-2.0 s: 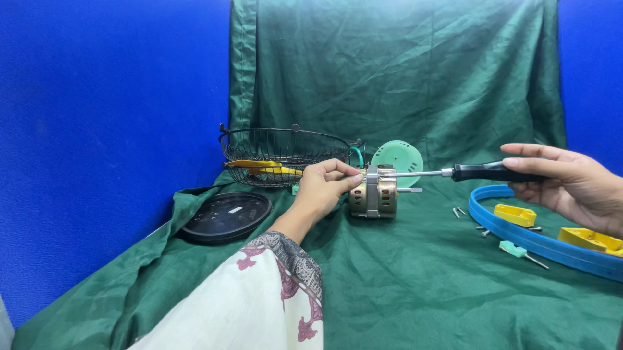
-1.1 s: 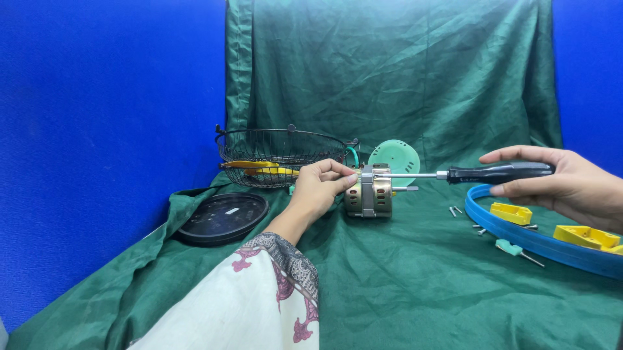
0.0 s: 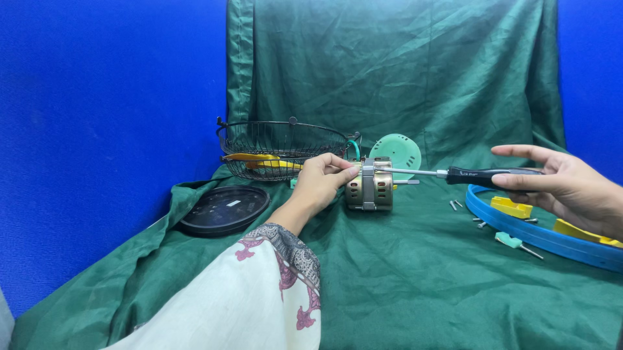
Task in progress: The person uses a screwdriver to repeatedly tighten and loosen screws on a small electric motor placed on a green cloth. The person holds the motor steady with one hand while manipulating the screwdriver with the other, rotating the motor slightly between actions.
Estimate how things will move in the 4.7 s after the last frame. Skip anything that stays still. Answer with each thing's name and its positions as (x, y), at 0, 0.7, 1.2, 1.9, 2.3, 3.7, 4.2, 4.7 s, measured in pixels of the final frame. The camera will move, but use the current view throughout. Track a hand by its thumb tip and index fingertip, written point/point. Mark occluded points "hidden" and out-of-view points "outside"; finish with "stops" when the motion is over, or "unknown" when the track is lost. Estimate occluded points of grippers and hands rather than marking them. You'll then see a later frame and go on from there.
black-handled screwdriver: (459, 175) (471, 179) (507, 153) (517, 146) (540, 115) (454, 206) (461, 188) (508, 164)
metal electric motor: (369, 185) (373, 187) (378, 191) (387, 196) (387, 196) (383, 192) (385, 189) (389, 193)
long silver screw: hidden hidden hidden hidden hidden (444, 239) (459, 225) (459, 225)
left hand: (352, 173)/(349, 171) (363, 170)/(360, 165) (411, 206)/(411, 201) (378, 173)/(380, 168) (401, 173)/(397, 164) (405, 183)/(350, 166) (410, 184)/(358, 177) (409, 213)/(348, 170)
right hand: (503, 182)/(493, 156) (523, 197)/(511, 172) (546, 168)/(529, 167) (562, 147)/(543, 161) (583, 128)/(540, 137) (448, 246)/(458, 239) (453, 220)/(464, 215) (483, 179)/(496, 190)

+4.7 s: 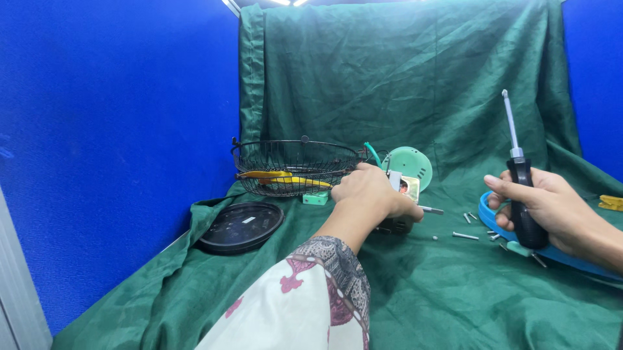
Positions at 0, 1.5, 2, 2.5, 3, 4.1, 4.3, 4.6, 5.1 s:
black-handled screwdriver: (519, 167) (467, 179) (488, 162) (486, 195) (486, 197) (497, 196) (500, 192) (499, 192) (496, 183)
left hand: (420, 219)/(358, 177) (433, 224)/(368, 172) (416, 221)/(373, 170) (412, 193)/(368, 178) (365, 154)/(337, 138) (395, 189)/(392, 179) stops
right hand: (493, 182)/(508, 193) (459, 214)/(473, 203) (478, 174)/(500, 189) (479, 210)/(494, 219) (472, 214)/(492, 220) (529, 214)/(517, 200) (537, 204)/(523, 190) (524, 188)/(509, 191) (521, 197)/(500, 177)

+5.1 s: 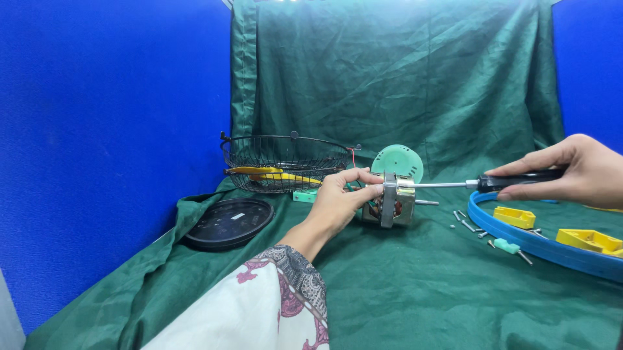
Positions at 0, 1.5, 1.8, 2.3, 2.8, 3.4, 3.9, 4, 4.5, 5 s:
black-handled screwdriver: (486, 184) (478, 176) (473, 163) (473, 170) (472, 174) (473, 174) (479, 180) (478, 175) (479, 182) (472, 172)
right hand: (509, 198)/(489, 178) (518, 151)/(506, 166) (531, 134)/(515, 158) (536, 147)/(519, 165) (539, 160)/(520, 160) (529, 164)/(516, 163) (536, 159)/(517, 174) (538, 156)/(521, 161) (521, 152)/(487, 178) (519, 160)/(506, 162)

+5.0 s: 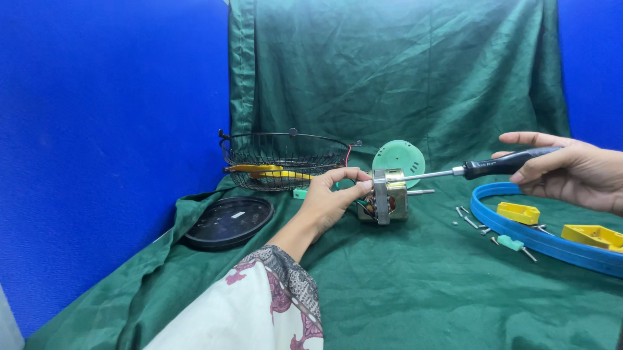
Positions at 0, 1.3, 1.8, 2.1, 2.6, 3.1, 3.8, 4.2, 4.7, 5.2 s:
right hand: (519, 156)/(506, 158) (526, 136)/(525, 163) (540, 137)/(522, 144) (538, 138)/(538, 148) (533, 158)/(514, 151) (532, 162)/(509, 149) (523, 152)/(512, 147) (528, 147)/(510, 159) (521, 173)/(510, 162) (530, 173)/(515, 141)

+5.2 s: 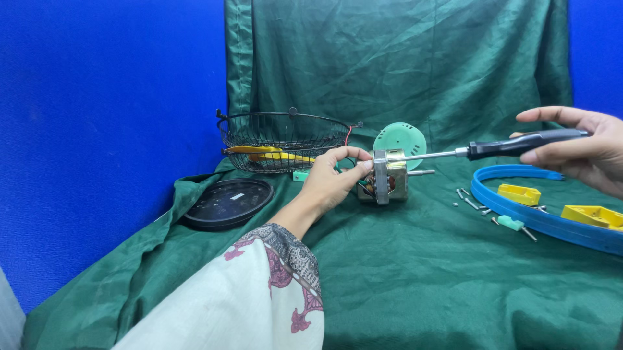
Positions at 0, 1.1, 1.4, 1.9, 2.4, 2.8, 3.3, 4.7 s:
right hand: (537, 155)/(523, 122) (548, 126)/(525, 129) (534, 142)/(513, 143) (534, 137)/(519, 134) (536, 126)/(517, 145) (529, 149)/(511, 132) (534, 140)/(519, 135) (537, 134)/(509, 145)

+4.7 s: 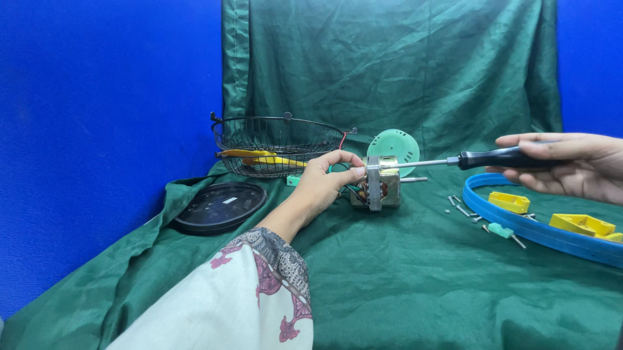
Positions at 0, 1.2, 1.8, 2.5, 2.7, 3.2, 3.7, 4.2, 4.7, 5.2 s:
right hand: (525, 143)/(499, 153) (528, 159)/(503, 142) (521, 155)/(504, 142) (517, 143)/(497, 133) (534, 127)/(509, 146) (521, 135)/(501, 123) (529, 130)/(508, 132) (529, 115)/(490, 142) (543, 128)/(517, 142) (529, 146)/(510, 138)

